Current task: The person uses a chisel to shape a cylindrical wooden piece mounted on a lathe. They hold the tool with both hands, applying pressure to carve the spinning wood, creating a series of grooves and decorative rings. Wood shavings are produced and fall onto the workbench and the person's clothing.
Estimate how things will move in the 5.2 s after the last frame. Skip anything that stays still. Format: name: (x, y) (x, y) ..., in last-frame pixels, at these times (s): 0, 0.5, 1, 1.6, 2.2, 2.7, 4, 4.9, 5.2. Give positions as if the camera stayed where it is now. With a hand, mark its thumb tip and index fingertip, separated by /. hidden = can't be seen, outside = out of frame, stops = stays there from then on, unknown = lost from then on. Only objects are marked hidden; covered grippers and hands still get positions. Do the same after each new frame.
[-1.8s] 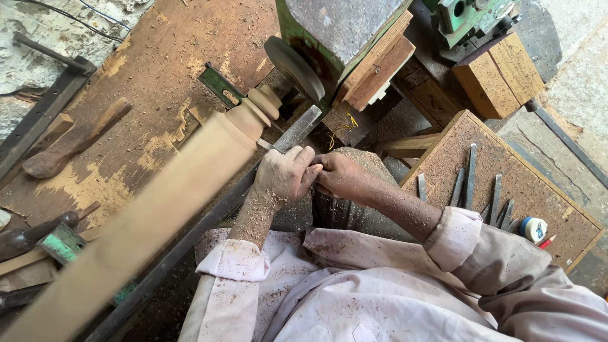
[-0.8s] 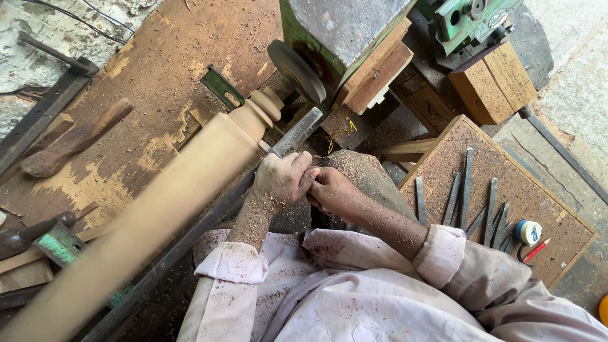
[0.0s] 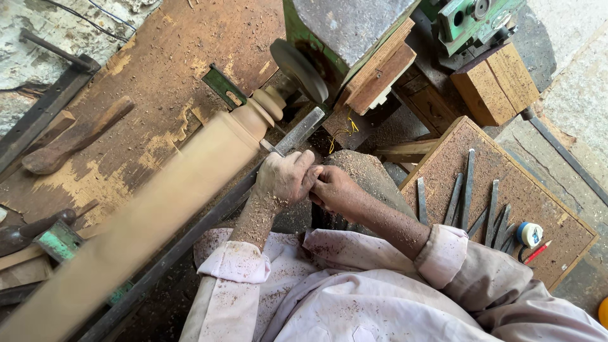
flat steel chisel: (298, 169) (300, 164) (302, 160) (302, 158) (303, 160) (301, 160) (300, 161) (301, 161) (319, 189)
left hand: (320, 166)/(307, 164) (322, 161)/(310, 159) (324, 155)/(311, 155) (325, 152)/(310, 152) (327, 155)/(311, 156) (323, 155)/(309, 153) (323, 154)/(308, 155) (323, 155)/(308, 156) (349, 184)/(330, 184)
right hand: (305, 180)/(307, 192) (308, 174)/(311, 189) (309, 171)/(311, 185) (309, 171)/(311, 182) (307, 173)/(310, 185) (308, 174)/(311, 186) (305, 167)/(309, 181) (308, 170)/(312, 182) (336, 198)/(340, 206)

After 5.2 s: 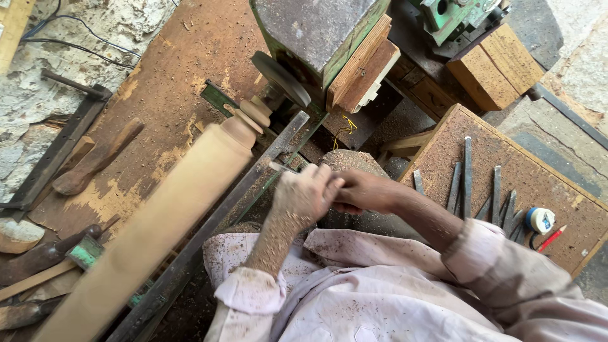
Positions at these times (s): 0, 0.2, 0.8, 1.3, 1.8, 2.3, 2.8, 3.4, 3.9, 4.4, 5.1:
flat steel chisel: (313, 186) (369, 187) (441, 200) (367, 206) (312, 175) (306, 171) (304, 170) (303, 171) (303, 170) (304, 167) (306, 164)
left hand: (341, 179)/(324, 181) (383, 216)/(376, 185) (435, 226)/(440, 189) (334, 204)/(343, 194) (330, 191)/(316, 177) (321, 180)/(309, 168) (313, 173)/(307, 155) (313, 172)/(309, 151) (315, 171)/(310, 149) (313, 169)/(310, 148) (319, 169)/(309, 144)
right hand: (331, 194)/(336, 201) (374, 197)/(368, 199) (433, 213)/(427, 199) (387, 230)/(381, 191) (324, 189)/(321, 190) (313, 176)/(318, 172) (309, 174)/(314, 186) (310, 175)/(315, 187) (308, 175)/(315, 188) (310, 172)/(314, 184) (314, 168)/(321, 182)

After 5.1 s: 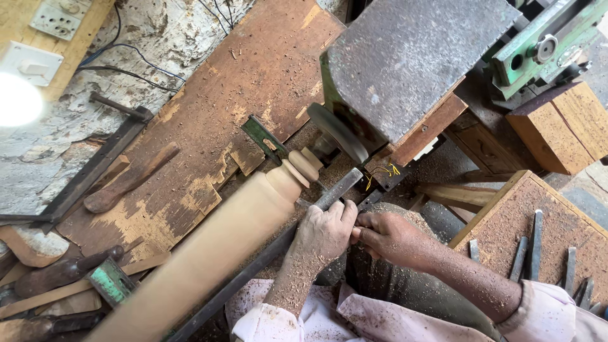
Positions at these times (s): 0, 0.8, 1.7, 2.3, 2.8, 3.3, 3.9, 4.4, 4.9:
flat steel chisel: (344, 223) (346, 217) (349, 204) (349, 203) (349, 202) (347, 204) (347, 211) (344, 217) (339, 226)
left hand: (357, 229)/(349, 202) (362, 221)/(354, 198) (356, 212)/(364, 187) (355, 208)/(364, 184) (358, 204)/(363, 182) (356, 210)/(362, 186) (356, 216)/(362, 191) (353, 222)/(360, 197) (349, 228)/(357, 207)
right hand: (354, 231)/(358, 245) (356, 223)/(363, 235) (363, 213)/(367, 224) (362, 210)/(366, 220) (364, 207)/(370, 217) (362, 211)/(366, 220) (363, 217)/(367, 222) (360, 225)/(362, 229) (355, 234)/(358, 242)

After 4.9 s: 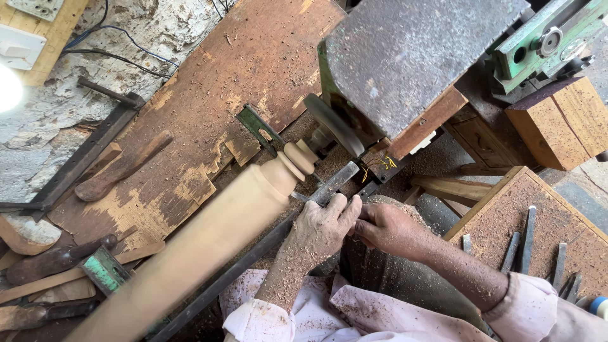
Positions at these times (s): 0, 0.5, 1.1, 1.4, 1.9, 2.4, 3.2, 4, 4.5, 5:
flat steel chisel: (337, 217) (335, 222) (334, 223) (334, 224) (341, 205) (341, 203) (341, 204) (360, 226) (355, 223) (357, 222)
left hand: (347, 219)/(356, 198) (348, 228)/(354, 204) (349, 231)/(352, 204) (348, 230)/(353, 205) (351, 209)/(353, 188) (346, 208)/(349, 186) (349, 213)/(354, 190) (275, 147)/(269, 159) (281, 143)/(268, 162) (299, 167)/(285, 164)
right hand: (353, 224)/(357, 233) (349, 232)/(355, 241) (346, 233)/(352, 241) (348, 233)/(353, 242) (361, 216)/(354, 196) (367, 211)/(357, 200) (362, 212)/(357, 197) (375, 238)/(384, 248) (370, 239)/(365, 242) (371, 239)/(362, 236)

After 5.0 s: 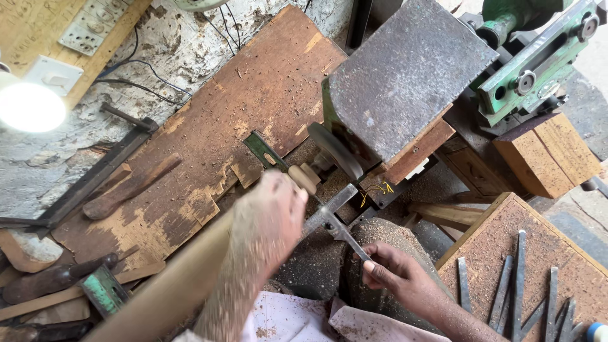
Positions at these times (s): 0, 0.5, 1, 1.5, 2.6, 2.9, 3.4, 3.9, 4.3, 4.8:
flat steel chisel: (355, 246) (375, 297) (347, 260) (344, 245) (342, 243) (341, 242) (341, 237) (344, 233) stops
left hand: (302, 190)/(289, 188) (359, 270)/(361, 250) (340, 267)/(340, 238) (370, 242)/(357, 229) (363, 235)/(352, 231) stops
right hand: (369, 262)/(360, 259) (376, 296)/(365, 287) (357, 269)/(351, 271) (351, 251)/(351, 265) (346, 248)/(345, 265) (345, 249)/(347, 267) (347, 248)/(349, 261) (351, 244)/(350, 254) (349, 242)/(350, 250) (353, 243)/(355, 249)

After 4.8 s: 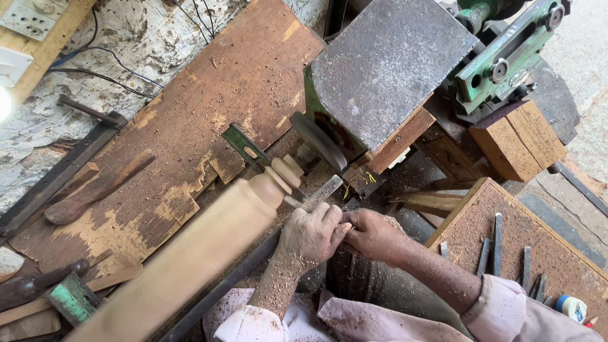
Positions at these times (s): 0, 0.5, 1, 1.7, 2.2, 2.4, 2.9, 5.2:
flat steel chisel: (329, 219) (328, 222) (327, 225) (328, 220) (327, 218) (328, 216) (329, 225) outside
left hand: (348, 222)/(335, 218) (348, 222)/(336, 217) (347, 221)/(336, 218) (346, 221)/(334, 217) (347, 223)/(333, 216) (347, 222)/(334, 213) (350, 232)/(336, 222) (254, 132)/(242, 142)
right hand: (339, 233)/(341, 239) (339, 230)/(335, 234) (332, 232)/(334, 248) (334, 230)/(333, 238) (338, 230)/(336, 232) (336, 228)/(336, 230) (340, 238)/(344, 241) outside

